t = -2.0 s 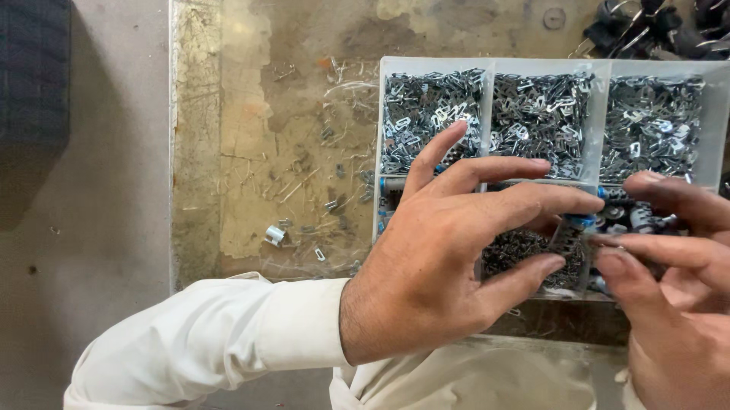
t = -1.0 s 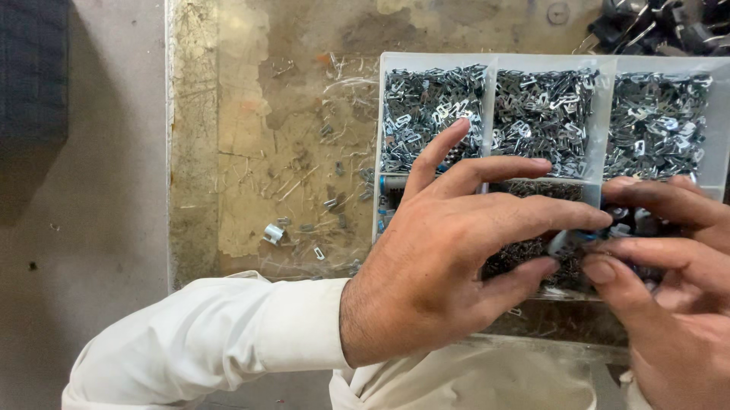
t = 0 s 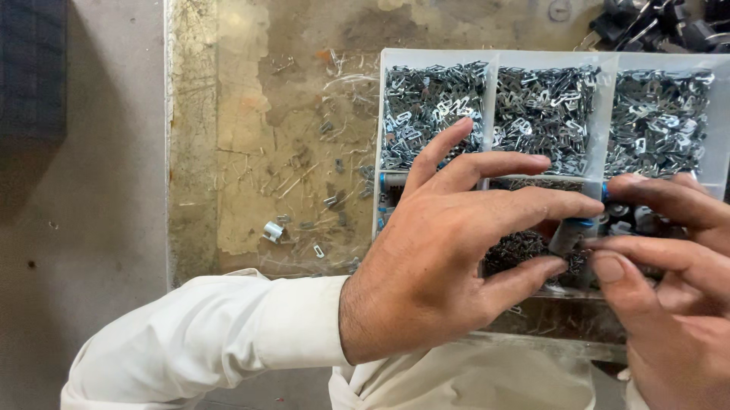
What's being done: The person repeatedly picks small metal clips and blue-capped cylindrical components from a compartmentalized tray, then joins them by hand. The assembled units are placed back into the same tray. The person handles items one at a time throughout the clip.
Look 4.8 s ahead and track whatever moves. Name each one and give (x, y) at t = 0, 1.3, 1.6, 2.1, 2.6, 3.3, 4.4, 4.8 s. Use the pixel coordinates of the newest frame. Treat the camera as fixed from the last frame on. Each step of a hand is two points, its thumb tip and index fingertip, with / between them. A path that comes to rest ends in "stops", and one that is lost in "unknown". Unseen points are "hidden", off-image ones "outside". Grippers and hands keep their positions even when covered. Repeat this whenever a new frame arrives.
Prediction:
grey lock cylinder with blue cap: (570, 236) (568, 222) outside (508, 385) (520, 393) (517, 394) (513, 367) (511, 361)
black-headed keys on a ring: hidden hidden hidden hidden outside (673, 268) (641, 241) (641, 241)
left hand: (553, 273)/(596, 207) (550, 245)/(592, 184) outside/(605, 397) (509, 407)/(508, 360) outside/(516, 367) outside/(518, 369) (518, 402)/(510, 344) (520, 396)/(510, 335)
right hand: (598, 257)/(602, 251) (584, 230)/(586, 214) outside outside outside (676, 285)/(705, 272) (611, 351)/(625, 333) (550, 376)/(563, 361)

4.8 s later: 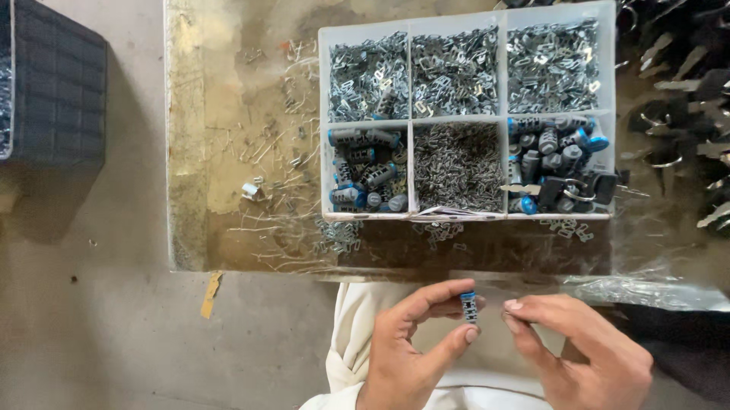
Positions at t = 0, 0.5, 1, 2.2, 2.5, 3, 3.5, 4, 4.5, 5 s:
grey lock cylinder with blue cap: (469, 307) (475, 313) (464, 318) (353, 292) (359, 291) (392, 298) (398, 301) (386, 298) (406, 304) (414, 304)
left hand: (477, 336)/(468, 286) (475, 341)/(476, 288) (460, 346)/(460, 293) (361, 313)/(352, 269) (365, 313)/(357, 271) (394, 320)/(390, 276) (400, 326)/(393, 278) (394, 321)/(385, 274) (411, 328)/(402, 280) (415, 331)/(409, 279)
right hand: (508, 321)/(516, 303) (490, 320)/(496, 301) (479, 311)/(485, 292) (396, 289)/(361, 258) (406, 281)/(384, 249) (420, 300)/(420, 280) (418, 306)/(415, 289) (410, 289)/(400, 262) (429, 308)/(427, 288) (434, 313)/(431, 294)

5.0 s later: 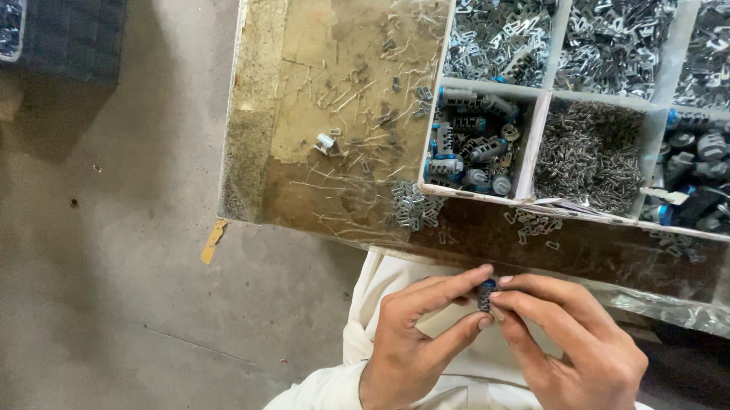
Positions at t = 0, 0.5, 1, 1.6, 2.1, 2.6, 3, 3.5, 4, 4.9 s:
grey lock cylinder with blue cap: (486, 295) (424, 271) (477, 289) (525, 310) (552, 325) (555, 319) (572, 319) (567, 317) (557, 315) (570, 321)
left hand: (484, 324)/(484, 268) (434, 295)/(423, 247) (479, 316)/(475, 262) (528, 339)/(523, 284) (555, 352)/(548, 300) (559, 348)/(551, 296) (574, 347)/(568, 294) (561, 345)/(569, 289) (559, 345)/(556, 292) (566, 351)/(572, 292)
right hand: (502, 307)/(506, 287) (458, 272)/(452, 241) (500, 300)/(509, 284) (620, 312)/(620, 293) (670, 292)/(693, 264) (673, 305)/(692, 286) (584, 330)/(600, 310) (572, 335)/(585, 322) (636, 308)/(654, 282) (579, 339)/(586, 322)

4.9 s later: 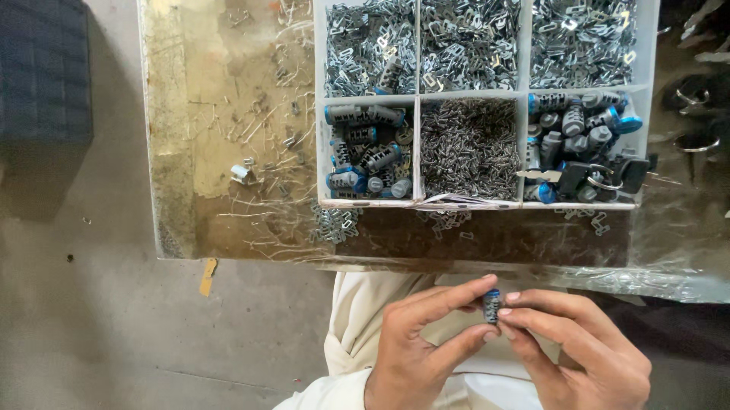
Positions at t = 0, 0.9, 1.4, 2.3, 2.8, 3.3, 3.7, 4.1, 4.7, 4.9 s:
grey lock cylinder with blue cap: (492, 306) (470, 319) (473, 315) hidden hidden hidden hidden hidden hidden hidden
black-headed keys on a ring: (591, 177) (603, 187) (541, 308) hidden hidden hidden hidden hidden hidden hidden
grey lock cylinder with blue cap: (382, 157) (382, 157) (382, 157) (392, 153) (486, 295) (479, 132) (486, 140) (491, 141) (493, 141) (497, 145)
left hand: (491, 336)/(491, 278) (468, 337)/(463, 307) (474, 336)/(470, 308) (386, 177)/(378, 156) (476, 335)/(477, 266) (460, 174)/(479, 102) (465, 155)/(484, 93) (470, 165)/(485, 90) (469, 166)/(488, 90) (469, 170)/(490, 101)
right hand: (510, 321)/(512, 303) (614, 216)/(631, 196) (520, 313)/(505, 284) (525, 296)/(527, 249) (500, 298)/(516, 263) (502, 174)/(511, 131) (517, 174)/(522, 139) (517, 162)/(532, 147) (532, 158)/(540, 154) (528, 159)/(542, 156)

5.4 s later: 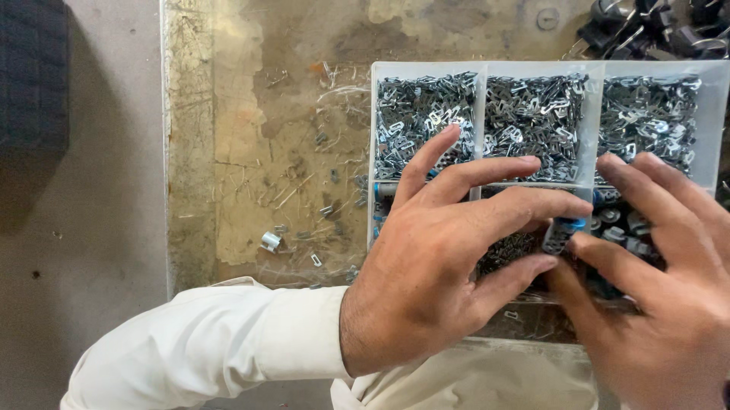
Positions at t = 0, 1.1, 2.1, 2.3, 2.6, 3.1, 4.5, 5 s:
left hand: (550, 268)/(580, 204) (549, 278)/(578, 207) (543, 281)/(581, 221) (544, 275)/(581, 216) (551, 279)/(583, 216) (545, 284)/(577, 225) (542, 290)/(571, 225) (542, 290)/(570, 228)
right hand: (559, 261)/(577, 237) (577, 260)/(596, 251) (578, 259)/(593, 249) (576, 256)/(587, 244) (574, 251)/(591, 240) (597, 256)/(604, 249) (583, 250)/(591, 247) (585, 252)/(595, 248)

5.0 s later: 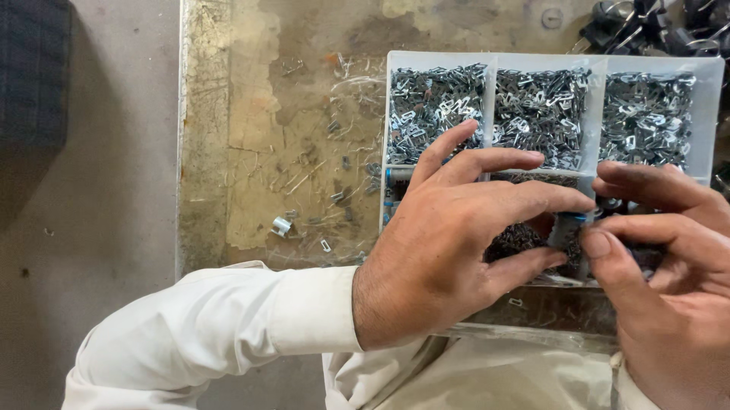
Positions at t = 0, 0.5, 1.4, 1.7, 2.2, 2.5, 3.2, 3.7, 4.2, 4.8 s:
grey lock cylinder with blue cap: (568, 229) (577, 232) (569, 227) (565, 212) (567, 215) (571, 222) (567, 224) (540, 363) outside (515, 392)
left hand: (557, 267)/(586, 206) (556, 264)/(597, 207) (557, 264)/(582, 198) (555, 247)/(587, 183) (562, 255)/(590, 184) (561, 261)/(594, 193) (550, 254)/(594, 197) (543, 385)/(554, 343) outside/(525, 390) outside/(511, 365)
right hand: (593, 239)/(602, 235) (587, 241)/(599, 238) (584, 237)/(596, 229) (557, 248)/(575, 214) (572, 240)/(586, 224) (581, 247)/(592, 236) (587, 239)/(590, 238) outside outside outside

